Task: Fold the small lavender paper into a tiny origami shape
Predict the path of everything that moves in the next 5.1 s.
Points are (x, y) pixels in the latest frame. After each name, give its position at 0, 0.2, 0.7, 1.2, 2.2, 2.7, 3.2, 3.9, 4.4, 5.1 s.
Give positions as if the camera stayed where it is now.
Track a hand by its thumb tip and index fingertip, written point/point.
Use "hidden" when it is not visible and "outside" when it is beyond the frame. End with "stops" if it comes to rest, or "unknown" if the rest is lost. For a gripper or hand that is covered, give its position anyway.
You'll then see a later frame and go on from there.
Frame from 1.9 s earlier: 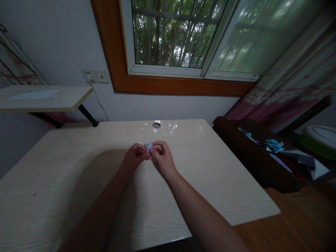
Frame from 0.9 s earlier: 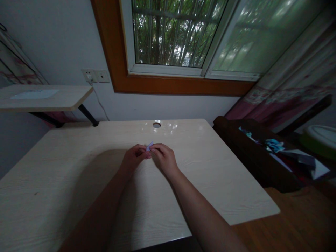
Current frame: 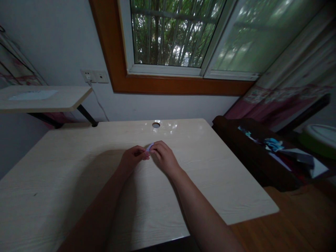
right hand: (152, 151)/(149, 152) (153, 150)/(150, 151) (152, 148)/(154, 146) (150, 149)/(153, 144) (150, 151)/(153, 146) (149, 151)/(151, 150) (149, 151)/(151, 150) (149, 152)/(151, 151) (150, 151)/(152, 149) (149, 151)/(152, 147)

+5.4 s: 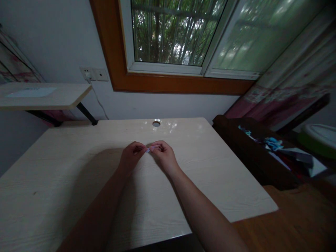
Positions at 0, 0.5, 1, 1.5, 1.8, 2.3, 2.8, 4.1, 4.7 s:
right hand: (151, 149)/(153, 146) (157, 144)/(157, 143) (151, 148)/(150, 150) (151, 149)/(150, 150) (152, 148)/(152, 149) (152, 148)/(152, 149) (150, 151)/(149, 152) stops

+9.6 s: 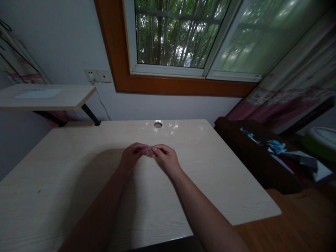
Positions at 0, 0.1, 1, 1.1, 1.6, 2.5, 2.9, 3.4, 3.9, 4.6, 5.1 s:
left hand: (147, 150)/(148, 148) (147, 150)/(148, 148) (146, 149)/(147, 150) (147, 149)/(147, 150) (145, 147)/(143, 144) (142, 144)/(140, 139) (139, 143)/(139, 139) (148, 149)/(148, 150) (147, 148)/(146, 147) (146, 150)/(145, 148) (148, 152)/(145, 149)
right hand: (154, 149)/(152, 149) (154, 149)/(152, 149) (153, 149)/(151, 151) (153, 149)/(151, 151) (156, 147)/(152, 150) (150, 153)/(149, 156) (153, 149)/(152, 151) (150, 152)/(148, 155) (155, 149)/(153, 151) stops

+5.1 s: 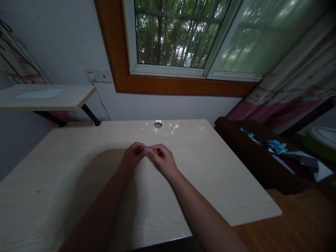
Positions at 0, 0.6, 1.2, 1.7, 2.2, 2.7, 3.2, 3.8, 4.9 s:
left hand: (147, 152)/(145, 149) (147, 152)/(146, 151) (149, 152)/(147, 153) (148, 153)/(147, 152) (147, 152)/(146, 153) (147, 150)/(147, 152) (151, 152)/(150, 153) stops

